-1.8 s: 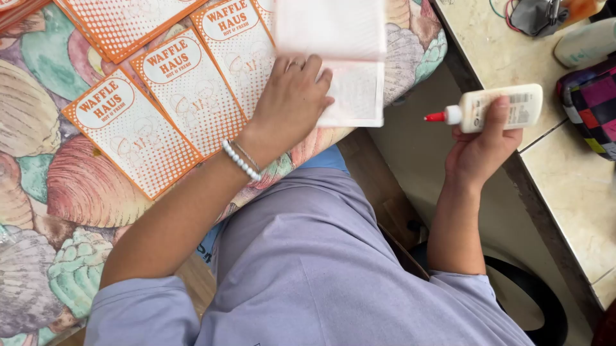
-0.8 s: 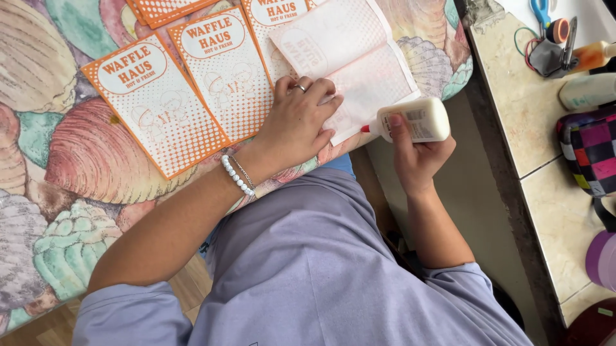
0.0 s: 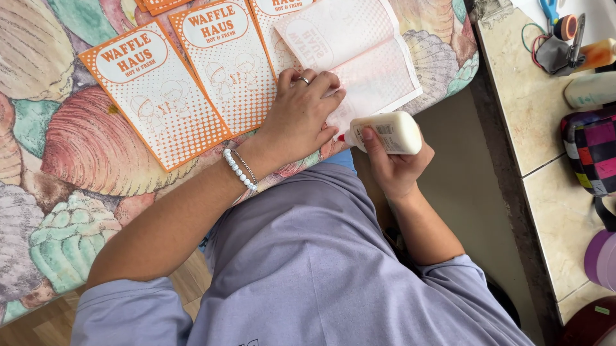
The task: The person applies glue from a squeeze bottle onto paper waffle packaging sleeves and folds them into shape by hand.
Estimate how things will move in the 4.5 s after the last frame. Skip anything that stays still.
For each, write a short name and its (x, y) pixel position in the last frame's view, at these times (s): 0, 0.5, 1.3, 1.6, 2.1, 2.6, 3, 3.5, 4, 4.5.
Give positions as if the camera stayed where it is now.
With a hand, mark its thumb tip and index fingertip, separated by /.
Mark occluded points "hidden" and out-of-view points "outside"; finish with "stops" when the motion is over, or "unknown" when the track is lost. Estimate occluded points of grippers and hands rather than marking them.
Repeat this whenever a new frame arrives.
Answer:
white glue bottle with red tip: (385, 134) (384, 135) (458, 100) (439, 110) (488, 86) (546, 100) (547, 99) (550, 76) (556, 77) (556, 77)
orange and white paper waffle sleeve: (352, 60) (353, 59) (353, 59) (352, 59) (353, 57) (391, 64) (408, 86) (376, 83) (411, 114) (360, 107)
left hand: (333, 131)/(341, 97) (334, 130)/(341, 96) (334, 128)/(342, 93) (333, 127)/(342, 94) (334, 127)/(343, 92) (360, 137)/(369, 133) (359, 127)/(352, 147) (368, 87)/(375, 43) (386, 105)/(378, 99) (327, 87)/(326, 78)
right hand: (369, 133)/(385, 130) (366, 133)/(382, 130) (449, 90)/(451, 94) (427, 102)/(428, 113) (481, 76)/(494, 78) (544, 107)/(552, 94) (540, 106)/(571, 93) (532, 77)/(569, 81) (558, 104)/outside (386, 92)/(485, 25)

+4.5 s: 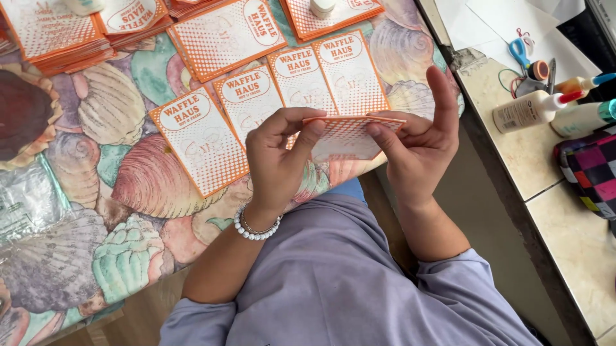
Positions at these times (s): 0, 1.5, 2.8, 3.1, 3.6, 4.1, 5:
orange and white paper waffle sleeve: (348, 136) (346, 146) (361, 157) (356, 161) (358, 160) (364, 158) (423, 81)
left hand: (321, 122)/(321, 117) (299, 129)/(295, 127) (337, 168)/(341, 138) (343, 190)/(340, 154) (336, 191)/(336, 156) (340, 190)/(339, 157) (347, 118)/(347, 118)
right hand: (369, 125)/(436, 74) (405, 116)/(459, 65) (381, 130)/(386, 115) (363, 147)/(361, 130) (374, 153)/(369, 129) (427, 161)/(424, 159) (443, 85)/(447, 47)

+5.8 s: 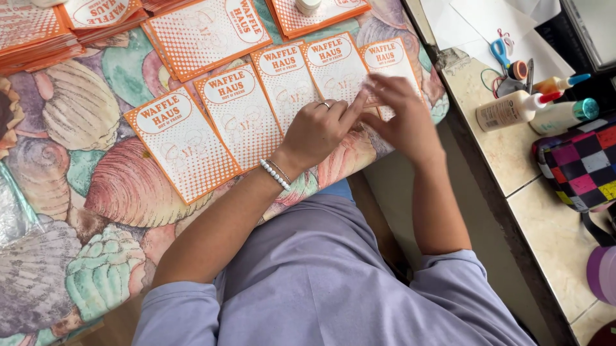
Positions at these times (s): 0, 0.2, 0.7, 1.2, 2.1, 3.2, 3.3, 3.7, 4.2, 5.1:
white glue bottle with red tip: (508, 110) (508, 110) (508, 110) (508, 110) (496, 145) (392, 161) (400, 157) (392, 156) (392, 155) (430, 138)
orange and white paper waffle sleeve: (339, 73) (355, 79) (369, 101) (378, 98) (379, 100) (375, 99) stops
left hand: (347, 112)/(364, 93) (363, 122)/(371, 93) (356, 131)/(340, 126) (350, 144)/(363, 115) (348, 142)/(356, 118) (350, 148)/(355, 118) stops
right hand: (361, 115)/(364, 86) (364, 111)/(363, 110) (396, 112)/(406, 119) (487, 123)/(508, 133) (508, 148)/(509, 150) (374, 161)/(394, 151) (384, 155)/(408, 155) (378, 153)/(399, 154) (377, 152)/(399, 155) (418, 132)/(439, 133)

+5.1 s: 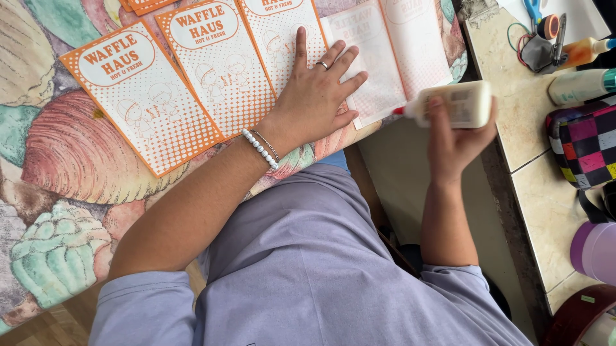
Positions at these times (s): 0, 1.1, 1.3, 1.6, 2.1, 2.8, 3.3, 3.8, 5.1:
white glue bottle with red tip: (450, 105) (470, 102) (515, 106) (538, 129) (521, 134) (417, 106) (351, 124) (348, 130) (422, 92)
orange and white paper waffle sleeve: (389, 48) (396, 50) (393, 53) (394, 54) (407, 43) (340, 86) (332, 75) stops
left hand: (356, 116)/(365, 76) (357, 114)/(366, 74) (354, 114)/(364, 63) (388, 44)/outside (406, 7)/(411, 5) (300, 124)/(297, 86) (301, 138)/(292, 93) stops
right hand: (437, 97)/(462, 100) (457, 92)/(492, 91) (531, 105)/(521, 97) (552, 138)/(531, 124) (532, 139)/(517, 128) (405, 104)/(413, 102) (332, 125)/(355, 116) (329, 129)/(354, 121) (415, 80)/(430, 82)

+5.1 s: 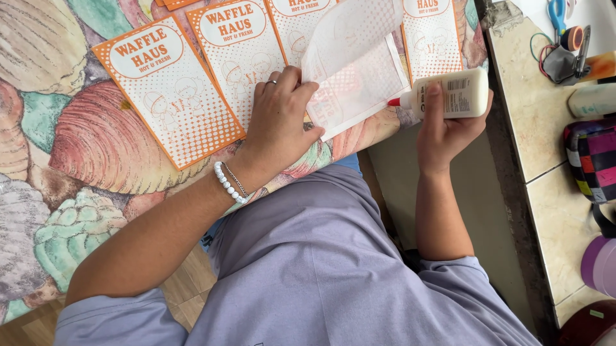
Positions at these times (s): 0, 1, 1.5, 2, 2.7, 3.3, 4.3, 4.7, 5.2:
white glue bottle with red tip: (446, 95) (472, 85) (571, 108) (577, 119) (574, 88) stops
orange and white paper waffle sleeve: (354, 72) (357, 71) (379, 94) (368, 88) (404, 125) (399, 132) (338, 148) (326, 147) (329, 141)
left hand: (318, 135)/(314, 89) (324, 132)/(317, 92) (327, 154)/(344, 139) (376, 87)/(390, 31) (398, 118)/(399, 103) (387, 124)/(387, 116) (328, 136)/(328, 130) (309, 130)/(309, 128) (260, 140)/(260, 97)
right hand: (438, 84)/(453, 86) (463, 77)/(490, 75) (565, 118)/(562, 97) (561, 121)/(581, 111) (550, 84)/(574, 89) (495, 147)/(585, 89) (354, 133)/(358, 122) (352, 128)/(360, 117) (364, 146)/(382, 75)

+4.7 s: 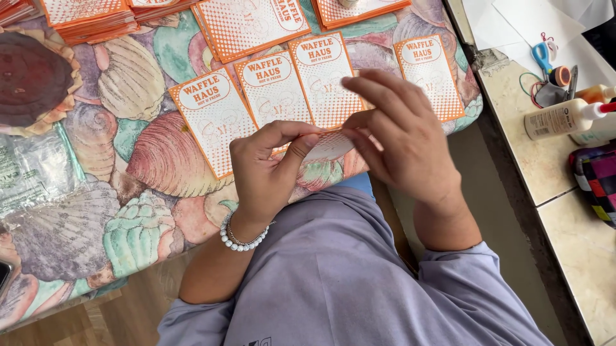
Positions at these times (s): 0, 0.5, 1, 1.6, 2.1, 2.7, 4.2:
orange and white paper waffle sleeve: (327, 145) (333, 147) (352, 143) (354, 145) (350, 146) (341, 163) (444, 113)
left hand: (315, 132)/(315, 132) (279, 138)/(282, 113) (303, 128)/(299, 126) (294, 131)/(290, 127) (300, 133)/(299, 130) (336, 188)/(335, 159) (347, 171)/(343, 145)
right hand: (344, 129)/(352, 124) (364, 156)/(374, 99) (407, 122)/(452, 85) (418, 121)/(468, 81) (392, 119)/(409, 107) (343, 164)/(342, 137) (446, 138)/(463, 125)

